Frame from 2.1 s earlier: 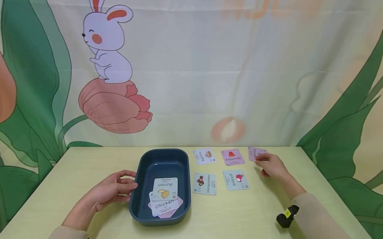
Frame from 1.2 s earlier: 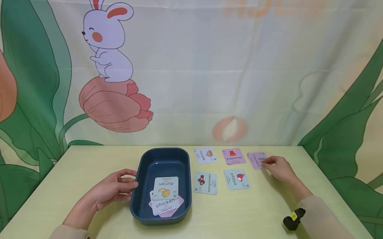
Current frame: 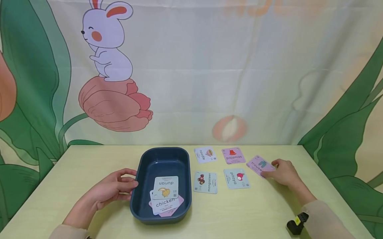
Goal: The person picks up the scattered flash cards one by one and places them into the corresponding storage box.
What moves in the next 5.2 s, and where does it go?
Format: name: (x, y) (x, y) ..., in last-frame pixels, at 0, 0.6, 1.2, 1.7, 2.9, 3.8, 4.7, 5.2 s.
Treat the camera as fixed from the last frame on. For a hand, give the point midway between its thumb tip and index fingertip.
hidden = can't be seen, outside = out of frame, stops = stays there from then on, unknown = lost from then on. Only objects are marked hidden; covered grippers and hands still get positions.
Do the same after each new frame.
pink trousers flash card: (261, 166) (263, 166) (262, 167) (263, 168) (235, 164) (208, 169) (181, 176) (171, 182)
right hand: (255, 163) (256, 163) (260, 161) (260, 158) (234, 153) (210, 156) (187, 160) (177, 165)

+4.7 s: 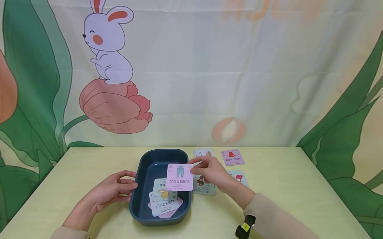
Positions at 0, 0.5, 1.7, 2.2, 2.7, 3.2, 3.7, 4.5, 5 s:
pink trousers flash card: (180, 177) (171, 183) (168, 195) stops
right hand: (186, 162) (176, 166) (175, 173) (179, 168) (189, 167) (206, 169) (216, 169) (225, 168) (227, 170)

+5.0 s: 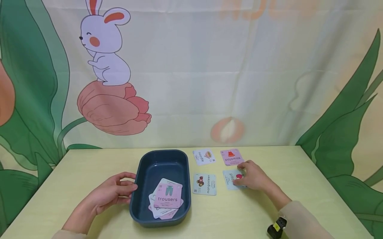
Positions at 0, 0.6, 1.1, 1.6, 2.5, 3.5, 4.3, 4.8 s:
pale green pitaya flash card: (235, 179) (234, 179) (234, 178) (235, 178) (235, 179) (232, 180) (225, 173) (214, 170)
right hand: (227, 169) (228, 170) (229, 169) (230, 170) (232, 168) (231, 166) (226, 159) (216, 156)

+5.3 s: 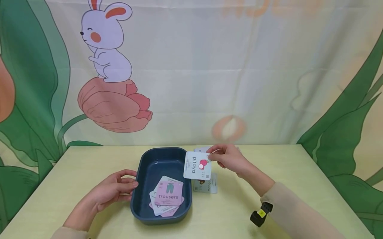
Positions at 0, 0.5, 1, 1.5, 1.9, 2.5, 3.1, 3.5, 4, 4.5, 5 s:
pale green pitaya flash card: (197, 165) (180, 170) (172, 172) (170, 175) (168, 176) (168, 182) stops
pink pajamas flash card: (233, 154) (233, 154) (233, 154) (233, 154) (233, 154) (233, 154) (233, 154) (233, 154) (230, 154) (230, 159) (230, 166)
right hand: (202, 152) (187, 155) (179, 157) (176, 160) (176, 162) (177, 162) (193, 156) (210, 155) (220, 154) (219, 162) (223, 160)

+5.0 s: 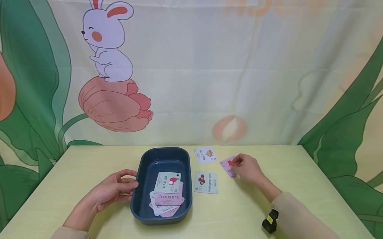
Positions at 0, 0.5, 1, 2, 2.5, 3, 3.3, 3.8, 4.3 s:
pink pajamas flash card: (232, 167) (232, 166) (232, 166) (234, 171) (233, 173) (232, 174) (226, 170) (204, 166) (186, 165)
right hand: (224, 160) (225, 156) (225, 157) (229, 157) (229, 159) (231, 161) (226, 158) (207, 154) (191, 152)

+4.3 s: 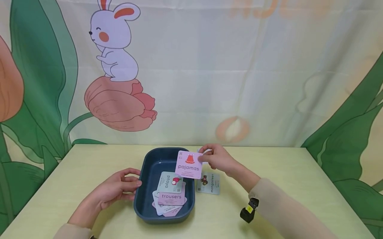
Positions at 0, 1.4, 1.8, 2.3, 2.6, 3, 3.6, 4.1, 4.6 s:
pink pajamas flash card: (189, 165) (172, 176) (174, 180) stops
right hand: (194, 152) (179, 161) (184, 156) (201, 159) (201, 168) (200, 171) (201, 172) (205, 170) (206, 166)

